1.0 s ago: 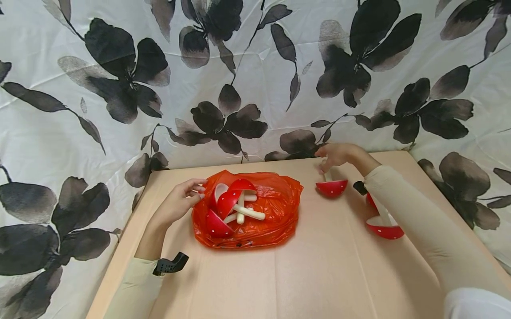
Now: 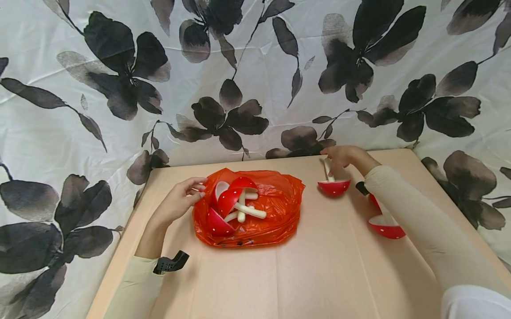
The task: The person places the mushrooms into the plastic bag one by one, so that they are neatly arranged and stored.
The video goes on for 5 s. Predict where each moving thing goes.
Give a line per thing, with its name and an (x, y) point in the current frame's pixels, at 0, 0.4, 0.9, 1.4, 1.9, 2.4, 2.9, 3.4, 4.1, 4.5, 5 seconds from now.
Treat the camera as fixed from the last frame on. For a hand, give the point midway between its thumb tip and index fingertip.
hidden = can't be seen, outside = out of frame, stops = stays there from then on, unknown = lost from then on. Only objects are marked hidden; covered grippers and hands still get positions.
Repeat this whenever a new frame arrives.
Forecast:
red-capped toy mushroom: (332, 183) (333, 185) (331, 180) (326, 174) (329, 179) (329, 181) (325, 181) (321, 176) (320, 177) (319, 177) (315, 177)
right hand: (324, 166) (327, 166) (329, 163) (330, 160) (342, 172) (347, 175) (345, 177) (344, 175) (342, 178) (341, 179) (337, 179)

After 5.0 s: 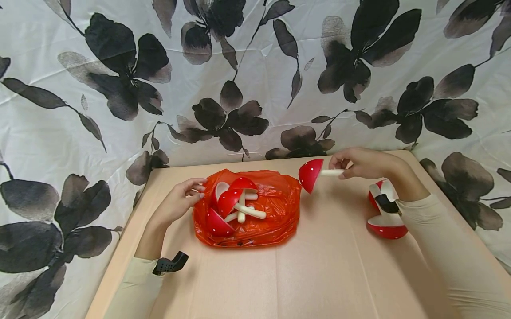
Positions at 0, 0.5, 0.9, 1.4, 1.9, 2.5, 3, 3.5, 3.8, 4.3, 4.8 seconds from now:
red-capped toy mushroom: (315, 175) (310, 171) (303, 169) (292, 167) (280, 177) (269, 187) (272, 185) (278, 184) (276, 184) (274, 185) (275, 189)
right hand: (336, 177) (332, 172) (323, 170) (311, 168) (299, 174) (288, 177) (287, 177) (277, 171) (270, 167) (259, 172) (260, 173)

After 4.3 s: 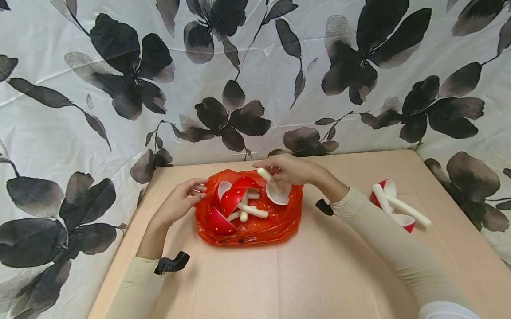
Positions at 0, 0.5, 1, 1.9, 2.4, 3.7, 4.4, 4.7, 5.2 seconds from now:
red-capped toy mushroom: (400, 220) (400, 220) (400, 220) (400, 220) (400, 220) (400, 220) (400, 220) (377, 231) (341, 216)
right hand: (260, 174) (262, 174) (265, 177) (295, 172) (311, 182) (352, 190) (374, 203) (369, 206) (360, 203)

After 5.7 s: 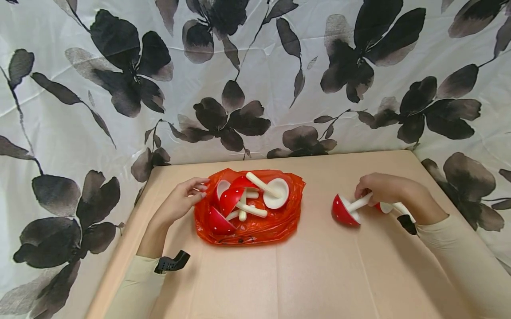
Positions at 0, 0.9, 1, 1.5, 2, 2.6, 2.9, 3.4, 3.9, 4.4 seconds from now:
red-capped toy mushroom: (348, 209) (344, 192) (343, 191) (332, 191) (305, 189) (277, 194) (272, 198) (268, 203) (269, 194) (274, 205)
right hand: (364, 205) (354, 189) (353, 189) (337, 184) (314, 180) (290, 183) (280, 184) (271, 189) (278, 183) (276, 191)

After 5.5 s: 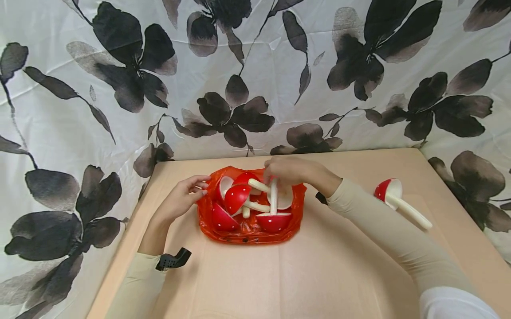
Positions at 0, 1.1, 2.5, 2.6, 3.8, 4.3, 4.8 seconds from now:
right hand: (272, 189) (280, 180) (339, 188) (344, 189) (395, 186) (401, 192) (401, 201)

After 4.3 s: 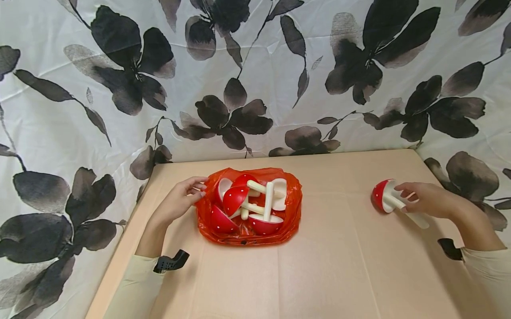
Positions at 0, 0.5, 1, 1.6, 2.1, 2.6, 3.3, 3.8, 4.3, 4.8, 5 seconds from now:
red-capped toy mushroom: (388, 198) (387, 200) (384, 205) (374, 196) (363, 190) (341, 187) (314, 178) (293, 174) (275, 176) (255, 179) (251, 179)
right hand: (399, 200) (399, 209) (399, 212) (390, 207) (378, 201) (359, 193) (330, 184) (305, 182) (284, 183) (261, 186) (257, 188)

